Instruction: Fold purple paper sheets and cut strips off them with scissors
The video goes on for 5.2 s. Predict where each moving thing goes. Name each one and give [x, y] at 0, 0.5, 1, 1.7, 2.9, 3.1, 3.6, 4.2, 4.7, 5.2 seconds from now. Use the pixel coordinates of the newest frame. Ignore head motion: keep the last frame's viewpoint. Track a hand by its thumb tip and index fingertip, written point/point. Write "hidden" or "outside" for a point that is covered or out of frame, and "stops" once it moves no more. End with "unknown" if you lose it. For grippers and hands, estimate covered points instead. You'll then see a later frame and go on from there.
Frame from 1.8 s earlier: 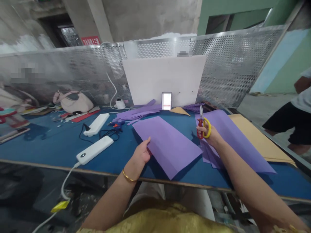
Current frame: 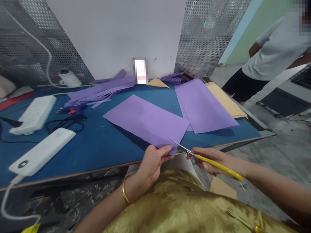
scissors with red and yellow handles: [201, 158] [199, 159] [198, 159] [196, 158] [191, 158] [191, 158] [191, 158] [187, 156] stops
left hand: [174, 147]/[171, 144] [174, 147]/[172, 146] [174, 147]/[171, 146] [169, 145]/[169, 146] [169, 147]/[171, 148] [169, 147]/[171, 148] [169, 147]/[170, 151] [171, 148]/[172, 149] [164, 144]/[165, 143] [160, 143]/[160, 146]
right hand: [200, 167]/[194, 165] [198, 167]/[191, 166] [195, 168]/[192, 169] [189, 164]/[187, 165] [185, 165]/[184, 166] [185, 166]/[183, 166] [184, 165]/[186, 168] [180, 164]/[185, 168] [180, 162]/[189, 165] [179, 163]/[188, 165]

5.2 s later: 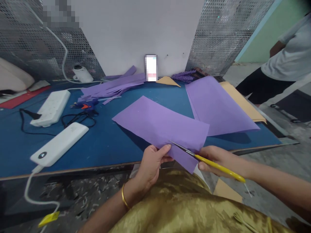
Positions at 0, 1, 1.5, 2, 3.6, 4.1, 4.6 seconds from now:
scissors with red and yellow handles: [202, 160] [195, 156] [196, 156] [198, 159] hidden [201, 162] [196, 159]
left hand: [174, 144]/[172, 147] [174, 146]/[173, 150] [169, 143]/[168, 142] [166, 143]/[161, 138] [171, 148]/[167, 143] stops
right hand: [196, 167]/[202, 169] [189, 165]/[200, 165] [189, 166]/[203, 166] [194, 169]/[195, 168] unknown

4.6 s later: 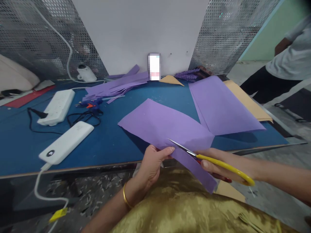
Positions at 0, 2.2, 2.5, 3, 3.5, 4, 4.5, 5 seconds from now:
purple paper sheet: [167, 128] [171, 126] [172, 126] [171, 126] [173, 127] stops
scissors with red and yellow handles: [204, 158] [199, 153] [196, 151] [198, 152] [195, 151] [192, 150] [190, 149] [193, 151]
left hand: [177, 148]/[173, 143] [172, 142]/[168, 138] [173, 143]/[170, 139] [166, 137]/[163, 133] [168, 139]/[164, 137] [170, 140]/[167, 140] [169, 139]/[166, 134] [160, 135]/[157, 131]
right hand: [198, 167]/[198, 171] [195, 161]/[195, 164] [190, 158]/[192, 161] [192, 160]/[201, 162] [188, 159]/[194, 160] [185, 158]/[192, 160] [182, 156]/[193, 158] [185, 159]/[194, 158]

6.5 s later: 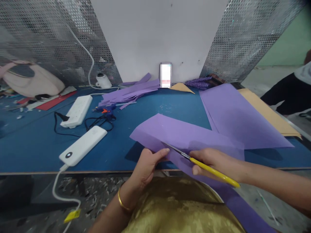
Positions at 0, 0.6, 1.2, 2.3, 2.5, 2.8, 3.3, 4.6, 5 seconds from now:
purple paper sheet: [186, 138] [188, 135] [189, 137] [192, 135] [193, 133] [194, 132] [196, 132] [193, 134] [193, 136]
scissors with red and yellow handles: [196, 162] [195, 162] [192, 161] [189, 157] [186, 155] [185, 154] [184, 155] [171, 150] [171, 150]
left hand: [169, 147]/[167, 141] [166, 145]/[163, 139] [164, 144]/[161, 138] [163, 142]/[161, 135] [165, 142]/[162, 135] [164, 143]/[162, 137] [154, 137]/[152, 135] [151, 138]/[150, 136] [146, 135]/[146, 139]
right hand: [187, 171]/[198, 170] [184, 170]/[193, 168] [182, 170]/[196, 168] [179, 166]/[191, 164] [176, 163]/[188, 161] [174, 162]/[189, 162] [174, 161]/[186, 161] [160, 156]/[172, 156] [161, 157]/[174, 157]

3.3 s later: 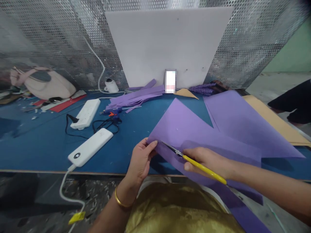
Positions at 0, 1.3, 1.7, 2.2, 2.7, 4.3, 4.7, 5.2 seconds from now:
purple paper sheet: [200, 137] [197, 139] [197, 142] [199, 142] [201, 151] [201, 151] [203, 151] [155, 131]
scissors with red and yellow handles: [190, 160] [176, 155] [176, 155] [171, 151] [194, 134] [207, 125] stops
purple paper strip: hidden hidden hidden hidden [160, 171] [142, 93] hidden hidden
left hand: [160, 141]/[157, 139] [156, 142]/[155, 140] [152, 139]/[151, 142] [152, 138]/[150, 142] [136, 144]/[135, 147] [145, 75]/[146, 76] [171, 134]/[170, 132] [159, 139]/[154, 132]
right hand: [179, 166]/[191, 167] [165, 160]/[177, 161] [166, 161]/[178, 162] [158, 156]/[172, 158] [191, 134]/[196, 130] [226, 168]/[223, 157] [239, 180]/[220, 164] [193, 164]/[184, 153]

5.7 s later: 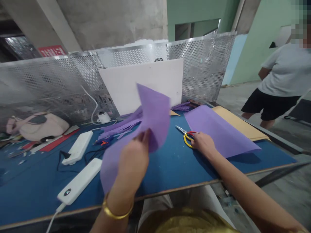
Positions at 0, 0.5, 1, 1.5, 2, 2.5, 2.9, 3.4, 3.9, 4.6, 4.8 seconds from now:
purple paper sheet: [141, 129] [157, 158] [159, 157] stops
scissors with red and yellow handles: [189, 136] [203, 137] stops
left hand: [142, 148]/[151, 138] [166, 171]/[170, 165] [144, 181]/[148, 178] [135, 171]/[131, 177] [135, 169]/[128, 178] [133, 171]/[126, 177] [131, 172]/[125, 179] [128, 174]/[122, 184] [125, 176]/[121, 185] stops
right hand: [195, 139]/[196, 139] [183, 169]/[178, 160] [194, 159]/[191, 160] [190, 154]/[198, 158] [190, 153]/[199, 157] [192, 152]/[205, 158] stops

